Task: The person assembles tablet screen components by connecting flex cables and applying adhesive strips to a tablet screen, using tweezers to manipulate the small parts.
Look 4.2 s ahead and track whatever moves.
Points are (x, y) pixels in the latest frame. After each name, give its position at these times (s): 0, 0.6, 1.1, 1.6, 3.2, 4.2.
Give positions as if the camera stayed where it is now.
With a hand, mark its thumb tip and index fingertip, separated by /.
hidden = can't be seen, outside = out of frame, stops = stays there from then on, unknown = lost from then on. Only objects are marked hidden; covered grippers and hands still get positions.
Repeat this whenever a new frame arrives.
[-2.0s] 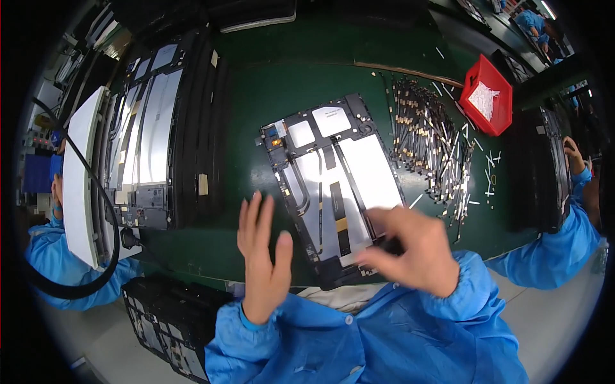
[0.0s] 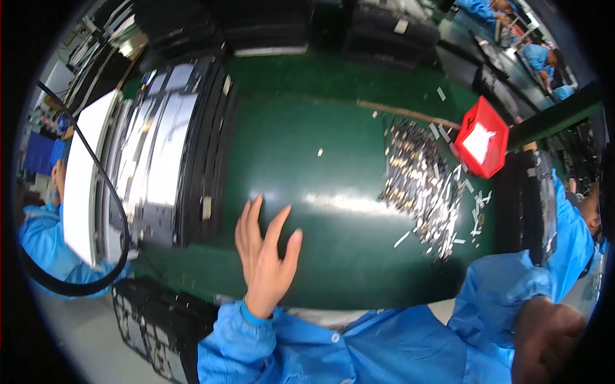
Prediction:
stack of tablet screen assemblies: (527, 206) (527, 206) (527, 206) (523, 205) (373, 227) (329, 235)
tablet screen assembly: (546, 206) (546, 206) (546, 206) (538, 201) (394, 224) (329, 234)
left hand: (293, 236)/(286, 212) (370, 265)/(371, 241) (494, 280)/(496, 250) (523, 229)/(492, 206) (362, 253)/(378, 214) (279, 301)/(304, 274)

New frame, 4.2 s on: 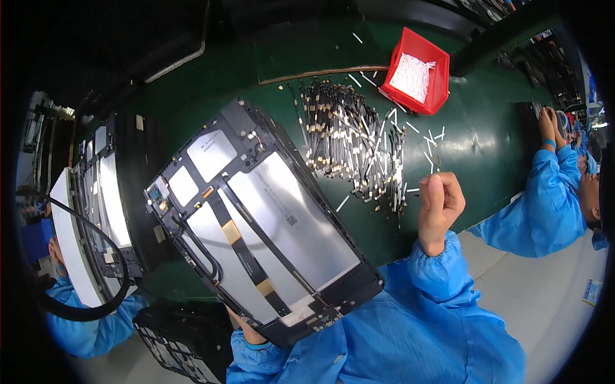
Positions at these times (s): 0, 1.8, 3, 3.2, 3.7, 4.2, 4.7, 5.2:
stack of tablet screen assemblies: (267, 223) (258, 231) stops
thin black flex cable: hidden hidden hidden (436, 227) (333, 298) (303, 273) (302, 263) (276, 242)
left hand: (243, 293)/(263, 261) (209, 290)/(206, 271) (225, 317)/(231, 296) (260, 344)/(244, 307) (269, 370)/(264, 321) (252, 330)/(264, 322) (264, 375)/(269, 329) (259, 334)/(269, 329)
right hand: (428, 176)/(421, 180) (465, 180)/(464, 166) (416, 215)/(418, 215) (414, 242)/(415, 241) (307, 303)/(300, 293) (277, 313)/(274, 301) (281, 313)/(276, 304) (282, 317)/(272, 308)

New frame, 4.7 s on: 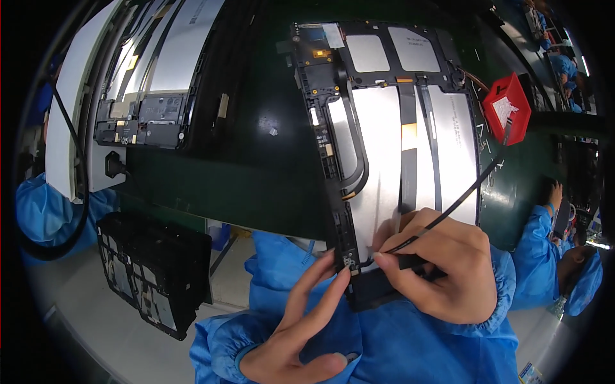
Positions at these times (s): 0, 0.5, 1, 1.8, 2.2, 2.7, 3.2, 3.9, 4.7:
thin black flex cable: (452, 207) (418, 178) (388, 170) (322, 312) (329, 310) (344, 295) (370, 341) (291, 281) (289, 260)
left hand: (348, 350)/(354, 285) (325, 290)/(335, 286) (331, 267)/(321, 263) (336, 266)/(323, 260) (328, 307)/(325, 291) (335, 301)/(330, 287) (354, 314)/(369, 308) (360, 252)/(359, 240) (360, 245)/(361, 230)
right hand: (384, 264)/(388, 251) (377, 270)/(380, 256) (367, 271)/(377, 260) (356, 303)/(362, 279) (359, 303)/(357, 285) (356, 314)/(363, 288) (407, 350)/(392, 342) (460, 272)/(454, 260) (382, 276)/(379, 260)

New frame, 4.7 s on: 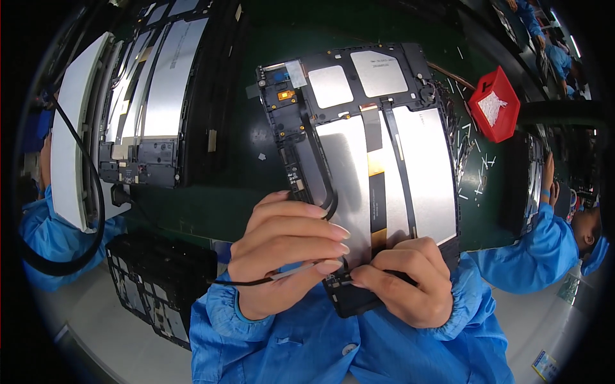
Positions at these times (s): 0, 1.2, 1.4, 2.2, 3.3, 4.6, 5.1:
tablet screen assembly: (365, 178) (365, 178) (365, 178) (365, 178) (369, 180) outside outside
thin black flex cable: (279, 276) (349, 233) (348, 230) (350, 185) (350, 192) hidden hidden
left hand: (341, 260)/(339, 248) (348, 224)/(347, 213) (347, 222)/(346, 214) (339, 321)/(344, 218) (336, 256)/(280, 186) (264, 212)/(266, 183) (248, 213)/(260, 186)
right hand: (368, 286)/(361, 272) (365, 296)/(355, 278) (366, 296)/(355, 278) (364, 299)/(361, 284) (432, 222)/(443, 178) outside (457, 93)/(463, 92)

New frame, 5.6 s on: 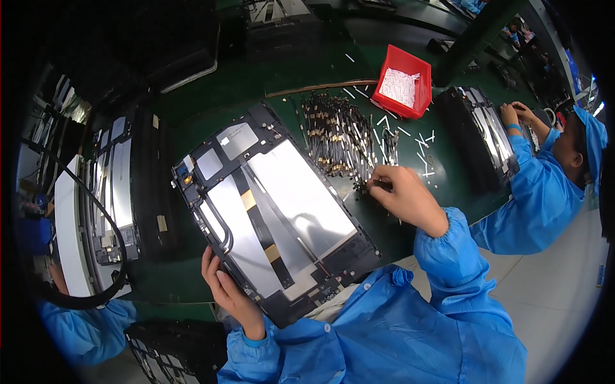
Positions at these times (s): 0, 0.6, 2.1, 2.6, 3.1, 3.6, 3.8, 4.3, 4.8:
thin black flex cable: (365, 184) (299, 355) (310, 236) (290, 219) (259, 223) (259, 223) (262, 225) (262, 316) (269, 313)
left hand: (217, 272)/(219, 254) (293, 350)/(285, 326) (255, 299)/(248, 294) (253, 301)/(248, 294) (260, 302)/(251, 296) (267, 300)/(255, 297) (267, 300)/(255, 298) (265, 327)/(255, 311) (278, 328)/(268, 313)
right hand: (376, 188)/(376, 185) (327, 365)/(316, 358) (289, 299)/(276, 278) (285, 298)/(275, 286) (280, 296)/(273, 286) (287, 304)/(274, 286) (287, 302)/(277, 286) (282, 312)/(272, 294) (281, 323)/(264, 312)

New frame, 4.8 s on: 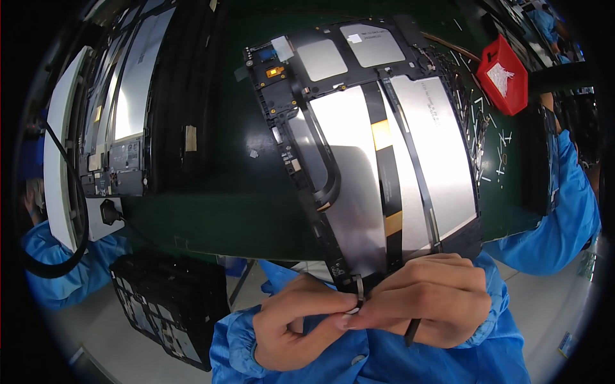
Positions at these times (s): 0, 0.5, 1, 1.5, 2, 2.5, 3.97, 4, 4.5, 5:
thin black flex cable: (357, 302) (352, 321) (320, 328) (363, 298) (350, 339) (305, 273) (354, 211) (355, 210) (355, 210) (354, 173)
white adhesive backing strip: (353, 311) (348, 328) (324, 319) (486, 167) (528, 81) hidden hidden hidden hidden hidden
left hand: (357, 319)/(351, 300) (330, 333)/(315, 308) (353, 341)/(352, 336) (349, 314)/(360, 315) (367, 296)/(367, 296) (364, 249)/(335, 230) (355, 196)/(356, 186) (354, 196)/(354, 187) (355, 194)/(357, 182) (348, 317)/(354, 205)
right hand: (379, 319)/(365, 307) (360, 343)/(344, 341) (396, 327)/(390, 320) (387, 302)/(366, 286) (543, 91)/(542, 83) (455, 260)/(457, 252) (387, 290)/(369, 270) (386, 290)/(368, 271) (384, 290)/(371, 271) (379, 289)/(370, 276)

